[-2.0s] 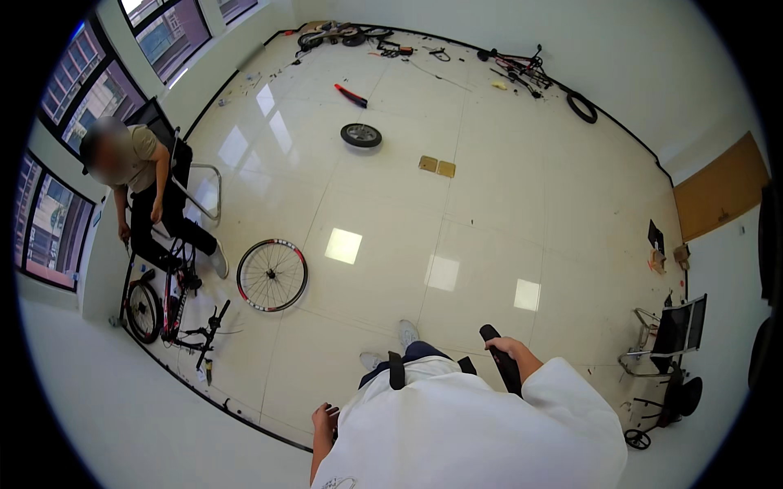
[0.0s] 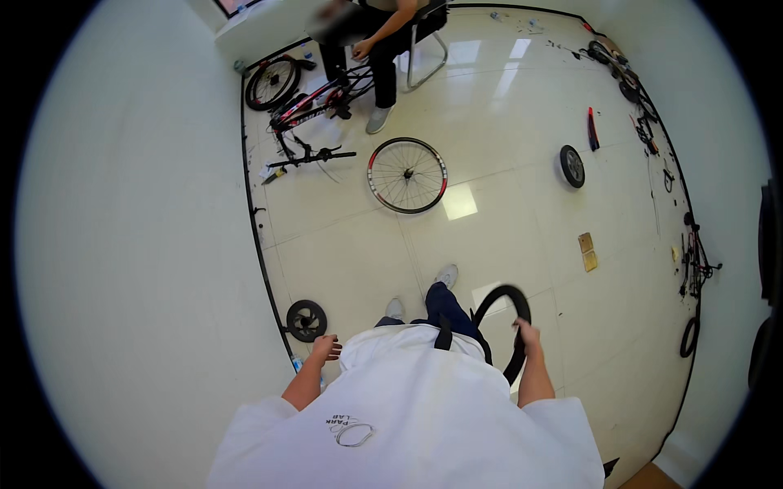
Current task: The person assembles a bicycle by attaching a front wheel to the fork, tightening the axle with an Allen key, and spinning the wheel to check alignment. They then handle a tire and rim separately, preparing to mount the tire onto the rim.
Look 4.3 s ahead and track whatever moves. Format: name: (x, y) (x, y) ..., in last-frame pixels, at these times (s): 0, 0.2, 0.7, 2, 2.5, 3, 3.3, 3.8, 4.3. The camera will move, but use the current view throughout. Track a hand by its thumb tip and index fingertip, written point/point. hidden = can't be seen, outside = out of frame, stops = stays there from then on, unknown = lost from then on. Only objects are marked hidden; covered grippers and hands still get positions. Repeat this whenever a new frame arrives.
black knobby bicycle tire: (502, 334) (611, 173) hidden (708, 255) (692, 243) (658, 177) (609, 116) (540, 51) (457, 9)
left hand: (335, 335)/(336, 339) (350, 277)/(350, 281) (365, 232)/(364, 236) (546, 154)/(549, 175) (585, 145)/(572, 142) (526, 108)/(523, 113) (471, 92)/(475, 101) (425, 89)/(428, 94) (385, 105)/(390, 108)
right hand: (514, 335)/(515, 343) (622, 217)/(613, 225) unknown

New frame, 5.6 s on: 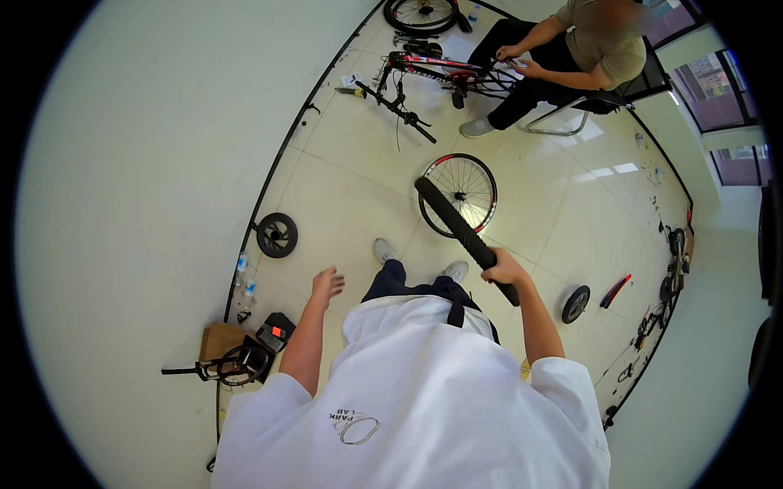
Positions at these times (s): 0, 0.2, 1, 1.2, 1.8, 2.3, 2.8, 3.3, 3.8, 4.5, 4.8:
black knobby bicycle tire: (466, 238) (490, 295) (480, 326) (480, 312) (489, 267) (491, 246) (505, 241) stops
spoked wheel rim with red and white decals and yellow tape: (459, 196) (459, 196) (455, 193) (458, 193) (469, 171) (456, 170) (452, 170) (439, 160) (450, 157) (585, 187) (488, 370)
left hand: (333, 270)/(336, 273) (327, 331)/(326, 336) (420, 212)/(405, 211) (418, 204)/(417, 206) (420, 187)/(418, 185) (409, 193)/(407, 191) (408, 191)/(407, 188) (342, 202)/(334, 197) (331, 172)/(331, 187) (406, 159)/(407, 166) (327, 266)/(324, 271)
right hand: (485, 276)/(483, 264) (493, 321)/(495, 315) (476, 351)/(479, 345) (479, 328)/(480, 323) (495, 258)/(493, 262) (510, 223)/(508, 226) (436, 255)/(430, 258) (466, 230)/(454, 232) (500, 208)/(495, 220) (568, 270)/(568, 278) (461, 365)/(464, 374)

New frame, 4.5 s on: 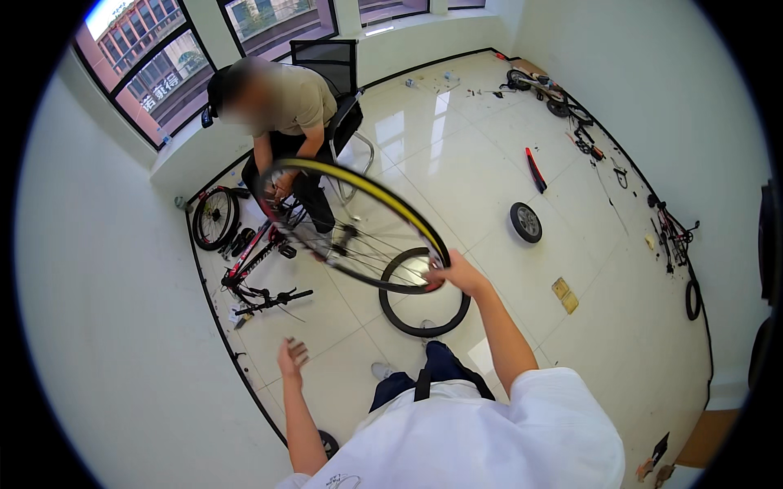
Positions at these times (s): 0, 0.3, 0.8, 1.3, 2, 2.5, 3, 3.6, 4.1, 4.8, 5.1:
spoked wheel rim with red and white decals and yellow tape: (352, 227) (517, 364) (535, 322) (551, 275) (558, 403) (569, 471) (537, 380) (533, 378) (527, 357) (510, 312) (517, 346)
left hand: (286, 341)/(296, 340) (351, 433)/(356, 437) (301, 387)/(306, 388) (372, 391)/(373, 393) (423, 399)/(422, 401) (416, 464)/(415, 467) (456, 463)/(456, 465) (450, 453)/(452, 456) stops
right hand: (426, 275)/(436, 276) (499, 382)/(513, 380) (542, 443)/(544, 453) (578, 296)/(577, 310) (573, 413)/(574, 420) (582, 439)/(585, 443) (552, 377)/(555, 384) (549, 391)/(550, 393) (534, 344)/(542, 337) (529, 325)/(532, 320) (534, 375)/(538, 373)

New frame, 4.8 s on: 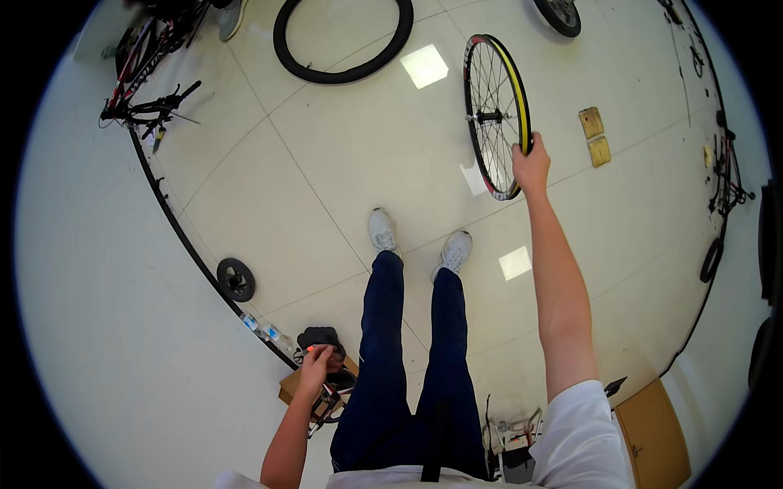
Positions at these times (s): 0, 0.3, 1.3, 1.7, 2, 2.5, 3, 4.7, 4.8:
black knobby bicycle tire: (343, 29) (343, 29) (343, 29) (343, 29) (343, 29) (343, 29) (343, 29) (132, 97) (148, 107)
spoked wheel rim with red and white decals and yellow tape: (495, 117) (496, 178) (474, 163) (473, 86) (473, 86) (473, 86) (473, 86) (599, 64) (592, 58)
left hand: (330, 347)/(336, 349) (335, 343)/(340, 346) (338, 341)/(345, 343) (327, 349)/(335, 350) (327, 332)/(335, 335) (430, 188)/(436, 197) (418, 152)/(414, 160) (73, 151)/(98, 136) (83, 166)/(108, 146)
right hand: (518, 148)/(527, 141) (506, 244)/(515, 243) (447, 163)/(463, 130) (474, 161)/(491, 145) (506, 246)/(517, 244) (518, 197)/(518, 204) (497, 171)/(500, 184) (663, 111)/(666, 142) (657, 103)/(661, 133)

